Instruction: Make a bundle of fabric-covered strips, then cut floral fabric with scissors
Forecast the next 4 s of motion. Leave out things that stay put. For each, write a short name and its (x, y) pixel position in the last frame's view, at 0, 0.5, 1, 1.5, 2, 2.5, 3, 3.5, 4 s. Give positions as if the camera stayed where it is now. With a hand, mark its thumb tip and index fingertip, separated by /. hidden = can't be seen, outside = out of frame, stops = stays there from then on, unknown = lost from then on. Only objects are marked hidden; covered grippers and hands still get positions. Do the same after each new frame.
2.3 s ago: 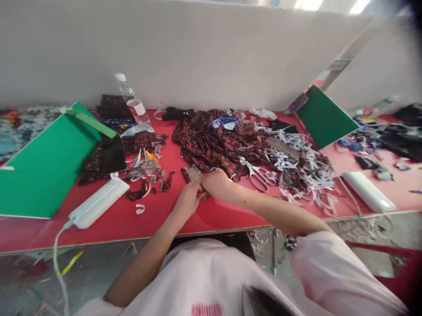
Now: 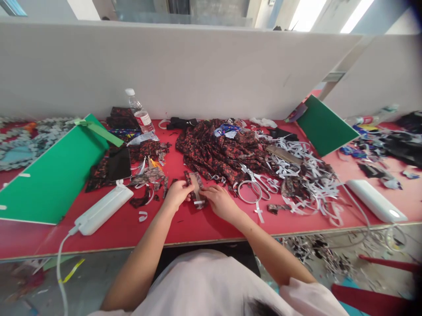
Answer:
cardboard strip covered in floral fabric: (196, 189) (198, 182) (200, 207) (203, 202) (206, 204) (204, 194) (203, 189) stops
short white tape backing strip: (199, 203) (215, 183) (211, 189) (209, 183) (212, 184) (206, 178) stops
left hand: (195, 186)/(193, 188) (198, 187)/(197, 184) (208, 198)/(210, 194) (209, 192)/(206, 179) (209, 192)/(214, 189) (206, 183)/(208, 180) (209, 185)/(208, 178) (211, 187)/(210, 180) (210, 189)/(209, 181)
right hand: (211, 198)/(199, 193) (216, 181)/(218, 174) (212, 192)/(206, 179) (215, 186)/(215, 174) (218, 187)/(218, 178) (212, 178)/(211, 179) stops

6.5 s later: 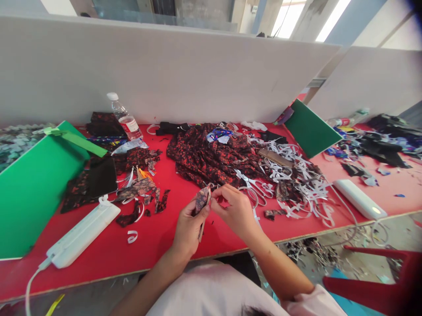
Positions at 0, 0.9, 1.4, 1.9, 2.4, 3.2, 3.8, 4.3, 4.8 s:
cardboard strip covered in floral fabric: (202, 205) (204, 217) (202, 219) (199, 217) (198, 208) (202, 219) (200, 215) (196, 221) (196, 223)
short white tape backing strip: (209, 192) (205, 193) (203, 194) (201, 193) (206, 192) (220, 191) (229, 187) hidden hidden
left hand: (211, 205)/(209, 204) (207, 203)/(207, 197) (205, 204)/(206, 198) (203, 202)/(202, 197) (208, 206)/(206, 200) (200, 203)/(202, 194) (201, 200)/(200, 192) (198, 204)/(197, 198) (198, 206)/(197, 199)
right hand: (215, 200)/(213, 202) (212, 194)/(207, 193) (209, 194)/(205, 195) (209, 196)/(204, 194) (210, 199)/(208, 201) (230, 190)/(229, 192) (236, 186)/(230, 185) (228, 181)/(223, 182) (202, 196)/(203, 200)

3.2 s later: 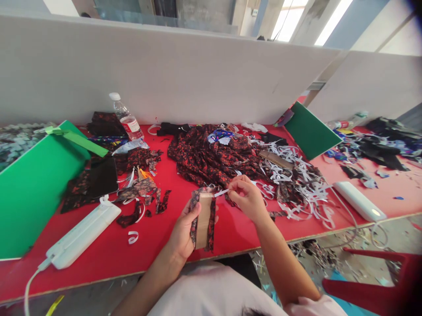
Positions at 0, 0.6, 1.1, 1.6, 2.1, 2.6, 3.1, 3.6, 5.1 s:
cardboard strip covered in floral fabric: (204, 219) (203, 216) (198, 222) (198, 224) (198, 227) (203, 228) (203, 229) (203, 232) (197, 233)
short white tape backing strip: (222, 192) (231, 188) hidden hidden hidden hidden hidden hidden hidden
left hand: (202, 204)/(204, 194) (203, 200)/(202, 193) (199, 205)/(198, 199) (200, 207)/(198, 200) (198, 210)/(194, 196) (206, 224)/(213, 219) (204, 223)/(213, 219) (204, 224)/(213, 221) (195, 211)/(195, 214)
right hand: (232, 191)/(231, 193) (238, 187)/(232, 186) (229, 182)/(224, 183) (204, 197)/(204, 201) (204, 201)/(205, 204) (206, 203)/(207, 207) (208, 202)/(208, 207) (212, 215)/(207, 212) (205, 224)/(208, 214)

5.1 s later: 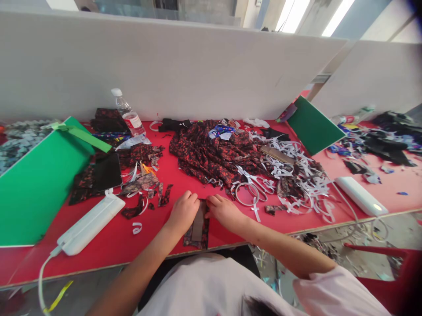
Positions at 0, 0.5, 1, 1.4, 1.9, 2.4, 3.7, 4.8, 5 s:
cardboard strip covered in floral fabric: (198, 225) (197, 229) (199, 234) (204, 235) (199, 212) (198, 207) stops
long curled white tape strip: (247, 194) (247, 194) (247, 194) (247, 194) (247, 194) (247, 194) (248, 193) (252, 204) (257, 200)
left hand: (196, 204)/(196, 207) (198, 206)/(198, 208) (203, 209)/(203, 207) (206, 218)/(205, 209) (193, 210)/(203, 204) (191, 215)/(194, 206) (234, 209)/(227, 182) (243, 202)/(243, 198) (247, 221)/(254, 222)
right hand: (205, 217)/(209, 207) (206, 219)/(209, 209) (210, 214)/(205, 202) (218, 213)/(207, 204) (213, 225)/(206, 211) (230, 216)/(225, 209) (262, 198)/(261, 201) (267, 206)/(264, 212) (272, 203)/(269, 207)

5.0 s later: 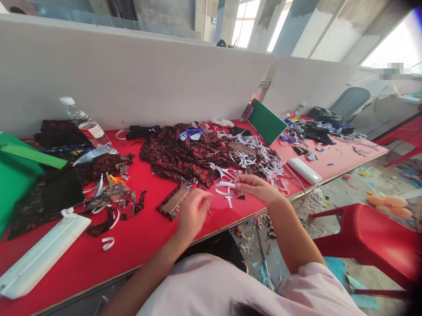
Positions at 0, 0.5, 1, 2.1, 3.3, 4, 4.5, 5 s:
long curled white tape strip: (226, 187) (207, 193) (181, 196) (174, 207) (176, 205) (177, 203) (177, 203) (175, 207)
left hand: (217, 205)/(223, 205) (196, 195)/(197, 195) (169, 203)/(170, 205) (165, 216)/(164, 220) (169, 209)/(166, 207) (172, 208)/(174, 207) (165, 216)/(168, 216) (164, 216)/(167, 217)
right hand: (235, 185)/(234, 190) (217, 195)/(216, 198) (193, 187)/(193, 189) (179, 194)/(179, 195) (176, 196)/(178, 197) (183, 196)/(182, 196) (180, 200)/(182, 197) (184, 195)/(183, 194)

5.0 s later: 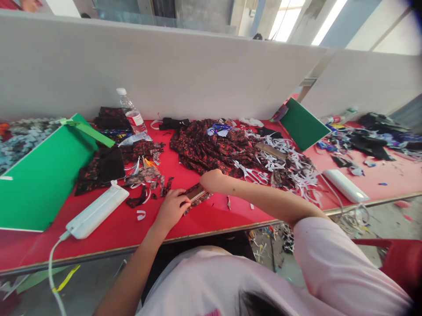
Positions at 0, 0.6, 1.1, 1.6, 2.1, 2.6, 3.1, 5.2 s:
long curled white tape strip: (198, 197) (197, 197) (198, 196) (201, 195) (208, 189) (207, 190) (207, 190) (194, 202)
left hand: (188, 203)/(190, 204) (188, 202)/(190, 203) (189, 201)/(195, 200) (199, 196)/(204, 192) (199, 196)/(205, 192) (201, 197)/(208, 189) (204, 196)/(208, 189) (141, 146)/(127, 139)

